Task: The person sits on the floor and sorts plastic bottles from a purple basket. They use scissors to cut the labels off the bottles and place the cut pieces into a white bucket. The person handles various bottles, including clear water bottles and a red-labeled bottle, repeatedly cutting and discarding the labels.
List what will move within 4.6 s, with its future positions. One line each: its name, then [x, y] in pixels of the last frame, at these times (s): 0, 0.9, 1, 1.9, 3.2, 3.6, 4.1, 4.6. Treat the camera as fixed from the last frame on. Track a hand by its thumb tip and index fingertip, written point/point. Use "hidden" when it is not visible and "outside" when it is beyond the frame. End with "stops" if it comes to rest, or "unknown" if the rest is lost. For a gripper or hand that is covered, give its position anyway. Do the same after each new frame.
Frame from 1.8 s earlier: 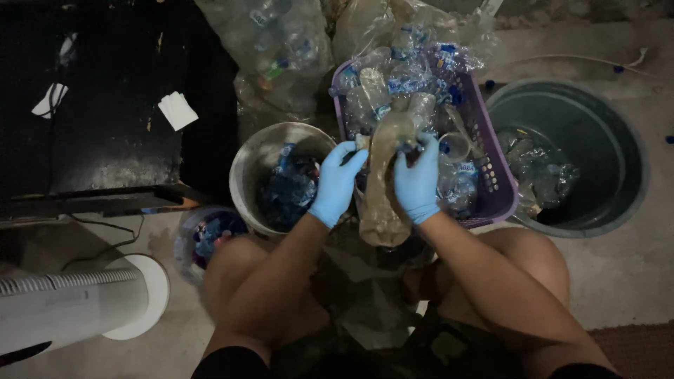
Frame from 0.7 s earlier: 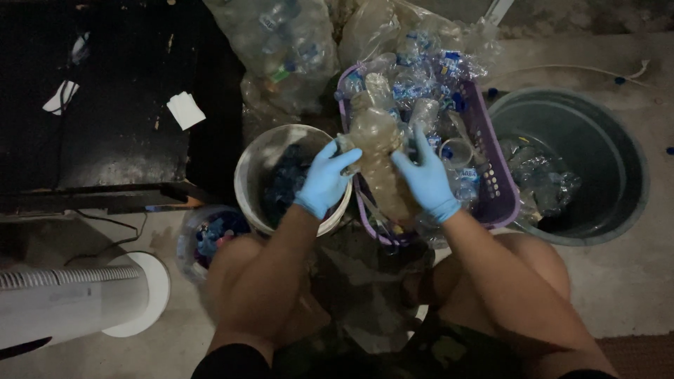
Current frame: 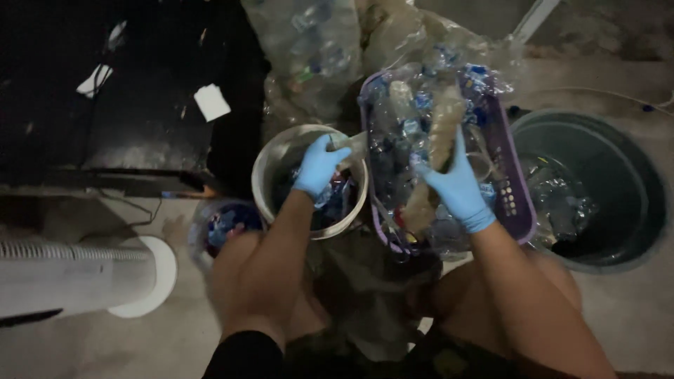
brownish plastic bottle: [436, 158] [422, 158] [411, 167] [384, 187] [389, 173] [382, 176] [380, 177] [392, 177]
left hand: [355, 151]/[345, 140] [334, 138]/[313, 129] [353, 132]/[344, 115] [381, 121]/[384, 122] [383, 118]/[384, 126] [377, 120]/[388, 126] [385, 138]/[377, 132] [404, 108]/[378, 107]
right hand: [403, 165]/[451, 120] [414, 160]/[411, 140] [435, 155]/[410, 148] [406, 196]/[385, 198] [393, 196]/[374, 199] [394, 176]/[379, 199] [371, 188]/[385, 191] [384, 186]/[382, 188]

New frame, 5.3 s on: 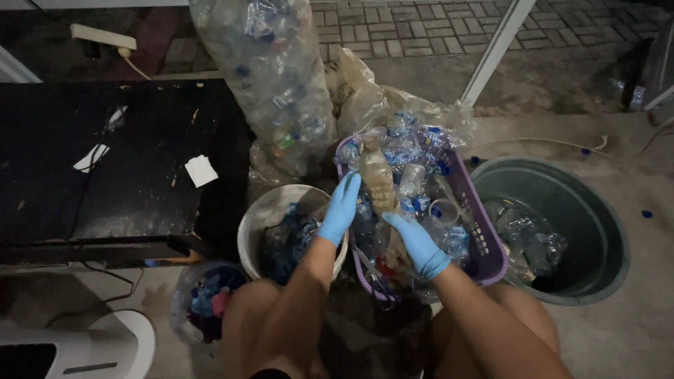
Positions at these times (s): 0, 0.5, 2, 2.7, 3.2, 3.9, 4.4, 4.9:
brownish plastic bottle: [383, 205] [364, 238] [364, 226] [560, 179] [535, 227] [511, 216] [508, 205] [508, 205]
left hand: [361, 173]/[357, 170] [334, 179]/[372, 177] [364, 183]/[355, 190] [358, 228]/[348, 207] [356, 227]/[349, 209] [356, 230]/[350, 213] stops
right hand: [371, 210]/[375, 211] [375, 232]/[354, 263] [357, 244]/[374, 244] [535, 191]/[542, 203] [511, 226]/[515, 238] [521, 220]/[523, 227] [469, 189]/[476, 183] [433, 210]/[436, 208]

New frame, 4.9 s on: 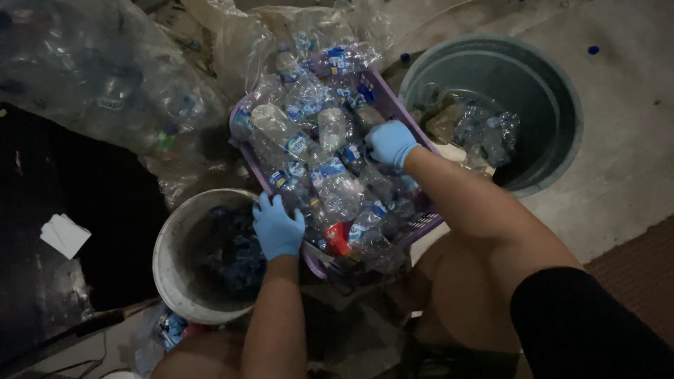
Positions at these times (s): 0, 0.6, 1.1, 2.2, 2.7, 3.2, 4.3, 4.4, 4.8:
clear plastic cup: [377, 155] [374, 155] [375, 149] [363, 159] hidden hidden [367, 159] [358, 177] [329, 222]
blue bottle cap: hidden hidden hidden hidden hidden hidden [357, 155] [349, 172] [323, 217]
left hand: [297, 214]/[280, 202] [297, 213]/[280, 201] [295, 213]/[278, 200] [237, 228]/[231, 216] [166, 328]/[163, 322] [177, 299]/[175, 299] [285, 208]/[281, 194] [310, 214]/[307, 201] [320, 229]/[316, 220]
right hand: [371, 149]/[373, 145] [374, 145]/[373, 150] [369, 134]/[371, 130] [363, 150]/[368, 140] unknown

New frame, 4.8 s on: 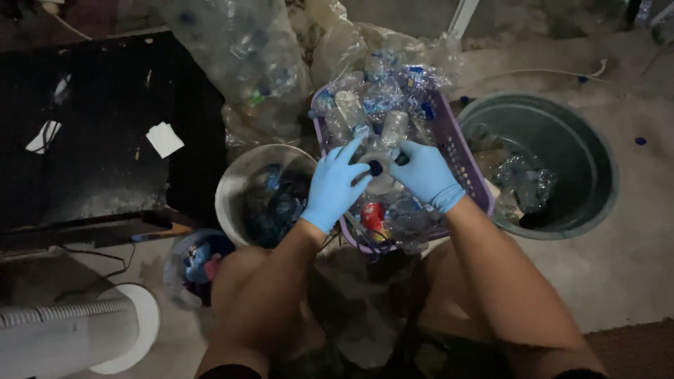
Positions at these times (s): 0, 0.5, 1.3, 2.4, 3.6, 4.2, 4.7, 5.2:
clear plastic cup: [378, 172] [368, 168] [371, 155] [359, 162] [349, 169] [353, 167] [348, 166] [330, 157]
blue bottle cap: [374, 167] [316, 174] [230, 185] hidden hidden hidden hidden hidden
blue bottle cap: hidden hidden [370, 152] [359, 159] [345, 168] [178, 206] hidden hidden
left hand: [368, 176]/[368, 168] [363, 175]/[362, 168] [241, 187]/[235, 181] [262, 183]/[263, 177] [343, 176]/[343, 170] [193, 207]/[190, 193] [187, 234]/[186, 228] [272, 202]/[259, 174]
right hand: [389, 168]/[396, 162] [380, 168]/[389, 166] [392, 143]/[394, 137] [381, 153]/[382, 145] [366, 166]/[376, 161] [375, 155]/[379, 151] [370, 153]/[377, 156] [363, 151]/[360, 147]

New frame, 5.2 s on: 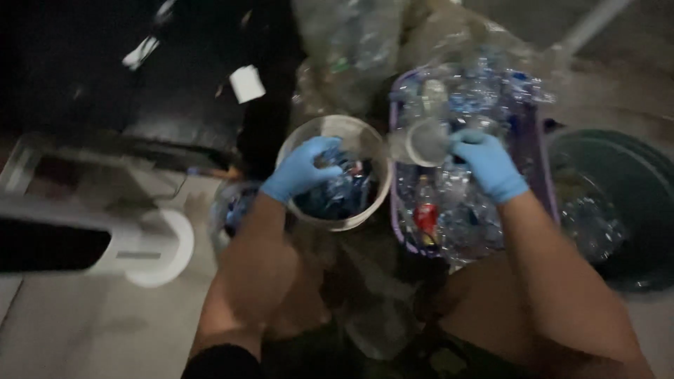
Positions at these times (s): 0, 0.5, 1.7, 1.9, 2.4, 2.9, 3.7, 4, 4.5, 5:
clear plastic cup: [421, 143] [432, 146] [478, 158] [526, 155] [608, 223] [588, 237] [591, 221] stops
flattened clear plastic bottle: hidden hidden hidden hidden [518, 155] [518, 155] [518, 155] [512, 152] [513, 148] [455, 184]
left hand: [345, 172]/[339, 140] [437, 181]/[432, 128] [448, 191]/[442, 145] [420, 181]/[413, 145] [402, 183]/[399, 154] [400, 182]/[398, 156] [401, 184]/[401, 158] [401, 184]/[401, 162] [404, 184]/[402, 163] [434, 217]/[436, 151]
right hand: [452, 147]/[450, 142] [454, 154]/[463, 136] [490, 167]/[512, 137] [564, 148]/[590, 138] [665, 223]/[643, 226] [627, 244]/[608, 240] [548, 170]/[560, 162] [504, 183]/[513, 185] [524, 163]/[530, 165] [468, 176]/[480, 171]

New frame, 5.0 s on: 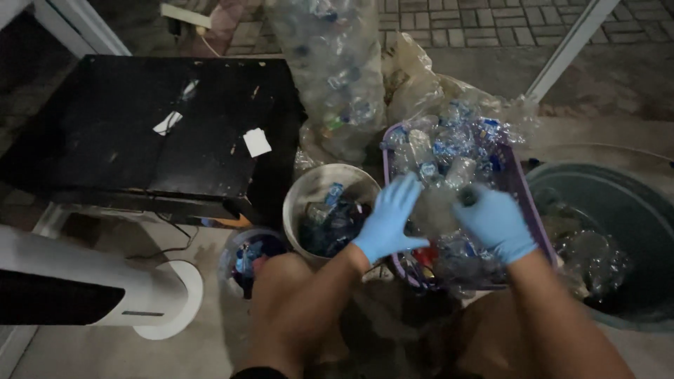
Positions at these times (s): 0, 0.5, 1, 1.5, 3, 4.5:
flattened clear plastic bottle: [437, 211] [382, 199] [386, 200] [377, 208] [379, 214] [639, 179]
left hand: [425, 245]/[418, 184] [402, 204]/[392, 188] [405, 194]/[395, 188] [388, 201]/[381, 198] [376, 185]/[372, 187] [400, 212]/[382, 190]
right hand: [448, 204]/[459, 200] [389, 240]/[410, 186] [381, 237]/[386, 220] [378, 233]/[383, 231] [371, 228]/[381, 227] [604, 190]/[605, 193]

